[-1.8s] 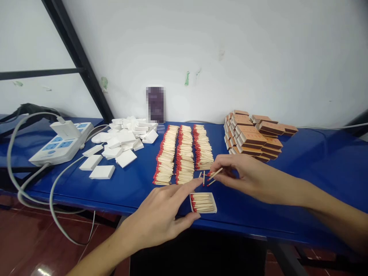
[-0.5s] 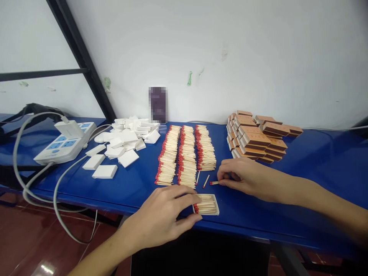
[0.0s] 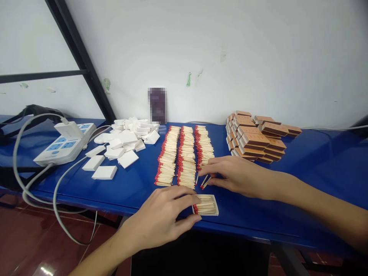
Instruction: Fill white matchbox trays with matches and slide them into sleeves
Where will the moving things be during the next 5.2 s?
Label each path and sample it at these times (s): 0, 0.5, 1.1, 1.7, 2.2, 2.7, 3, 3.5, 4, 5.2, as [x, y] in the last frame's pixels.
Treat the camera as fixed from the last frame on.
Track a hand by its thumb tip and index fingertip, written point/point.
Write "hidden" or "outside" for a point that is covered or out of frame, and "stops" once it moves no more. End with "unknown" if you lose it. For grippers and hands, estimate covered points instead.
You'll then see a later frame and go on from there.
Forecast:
few red-tipped matches: [205, 182] [207, 187] [211, 188] [201, 196] [203, 200] hidden hidden hidden hidden hidden
small bunch of red-tipped matches: hidden hidden hidden hidden hidden hidden [204, 170] [205, 173] [207, 171] [207, 177]
left hand: [199, 218]/[202, 206] [198, 218]/[202, 206] [197, 218]/[203, 190] [198, 216]/[203, 190] [200, 216]/[205, 201] [196, 215]/[207, 208] [198, 216]/[207, 204] stops
right hand: [207, 182]/[200, 181] [210, 183]/[213, 187] [217, 189]/[224, 194] [207, 201]/[214, 206] [206, 197]/[214, 200] [212, 168]/[213, 172] [210, 171]/[213, 175] [213, 172]/[213, 174] [214, 166]/[210, 167] [215, 180]/[214, 183]

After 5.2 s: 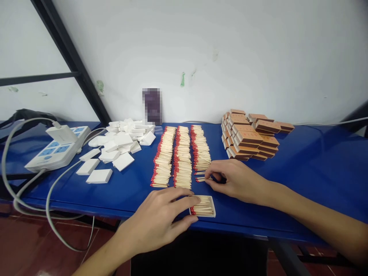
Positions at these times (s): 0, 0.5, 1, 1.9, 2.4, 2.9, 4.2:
small bunch of red-tipped matches: [202, 177] [202, 177] [203, 176] [203, 176] [204, 176] [203, 176] [208, 185]
left hand: [194, 217]/[203, 203] [194, 216]/[202, 203] [195, 217]/[202, 204] [195, 217]/[203, 204] [195, 217]/[202, 203] [194, 218]/[202, 204] [193, 216]/[202, 188]
right hand: [210, 180]/[209, 183] [208, 173]/[208, 178] [208, 175]/[211, 180] [206, 171]/[206, 175] [207, 171]/[209, 176] [207, 172]/[211, 179] [208, 182]/[215, 188]

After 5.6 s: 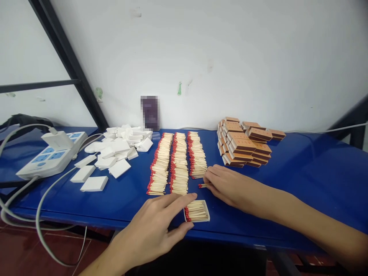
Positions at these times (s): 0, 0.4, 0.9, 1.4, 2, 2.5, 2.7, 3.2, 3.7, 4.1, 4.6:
orange printed matchbox sleeve: [260, 134] [260, 134] [260, 134] [260, 134] [260, 134] [260, 134] [260, 134] [261, 133] [222, 218] [214, 206] [196, 220]
small bunch of red-tipped matches: [203, 186] [203, 185] [192, 204] [194, 205] [193, 209] hidden hidden hidden hidden hidden hidden
left hand: [188, 221]/[197, 196] [187, 223]/[196, 195] [187, 223]/[193, 191] [188, 224]/[193, 211] [189, 224]/[197, 207] [187, 221]/[201, 210] [186, 220]/[198, 207] [187, 222]/[195, 199] [187, 221]/[192, 197] [188, 223]/[193, 202] [197, 251]/[196, 205]
right hand: [208, 186]/[209, 190] [213, 186]/[209, 190] [210, 214]/[200, 216] [198, 203]/[202, 209] [197, 205]/[202, 208] [228, 193]/[229, 192] [271, 155]/[271, 156] [261, 134]/[263, 132] [227, 230]/[218, 212] [218, 217]/[213, 202] [202, 236]/[196, 220]

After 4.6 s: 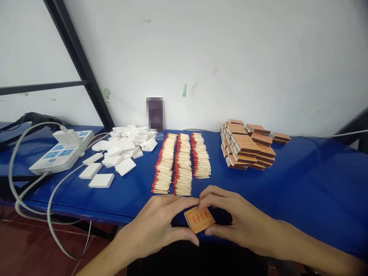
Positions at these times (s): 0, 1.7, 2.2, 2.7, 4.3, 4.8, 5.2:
orange printed matchbox sleeve: [200, 219] [282, 133] stops
empty white matchbox tray: [125, 166] [125, 166] [125, 166] hidden [198, 207] stops
left hand: [200, 248]/[200, 204] [185, 208]/[190, 202] [115, 169]/[116, 166] unknown
right hand: [206, 234]/[200, 218] [293, 122]/[291, 121] [259, 147]/[252, 138] [268, 138]/[263, 135] [207, 179]/[205, 181] [208, 177]/[207, 175] [208, 174]/[205, 173]

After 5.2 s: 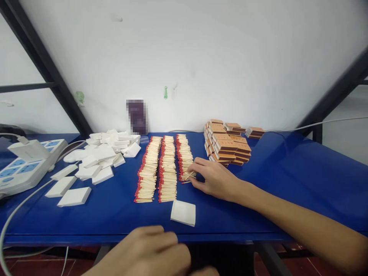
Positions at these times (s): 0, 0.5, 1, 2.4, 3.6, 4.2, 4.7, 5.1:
empty white matchbox tray: [183, 212] [183, 212] [183, 212] [186, 223] stops
several red-tipped matches: [189, 176] [189, 180] [189, 179] [188, 182] [190, 187] [189, 190] stops
right hand: [193, 176]/[190, 176] [190, 178]/[192, 182] [190, 182]/[187, 176] [191, 182]/[192, 187] [194, 188]/[198, 193] [192, 192]/[195, 196] [198, 191]/[199, 196] [196, 191]/[197, 194]

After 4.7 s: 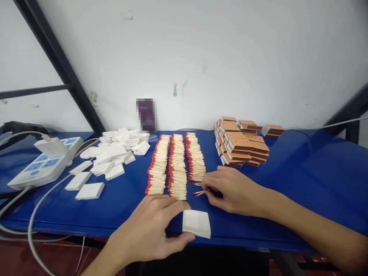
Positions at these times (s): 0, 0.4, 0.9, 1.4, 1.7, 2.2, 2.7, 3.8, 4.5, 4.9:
right hand: [208, 191]/[210, 196] [206, 191]/[207, 194] [203, 190]/[206, 195] [199, 191]/[205, 196] [200, 191]/[207, 196] [203, 185]/[205, 191] [203, 186]/[205, 192] [204, 187]/[207, 194] [201, 182]/[203, 187] [200, 182]/[205, 192]

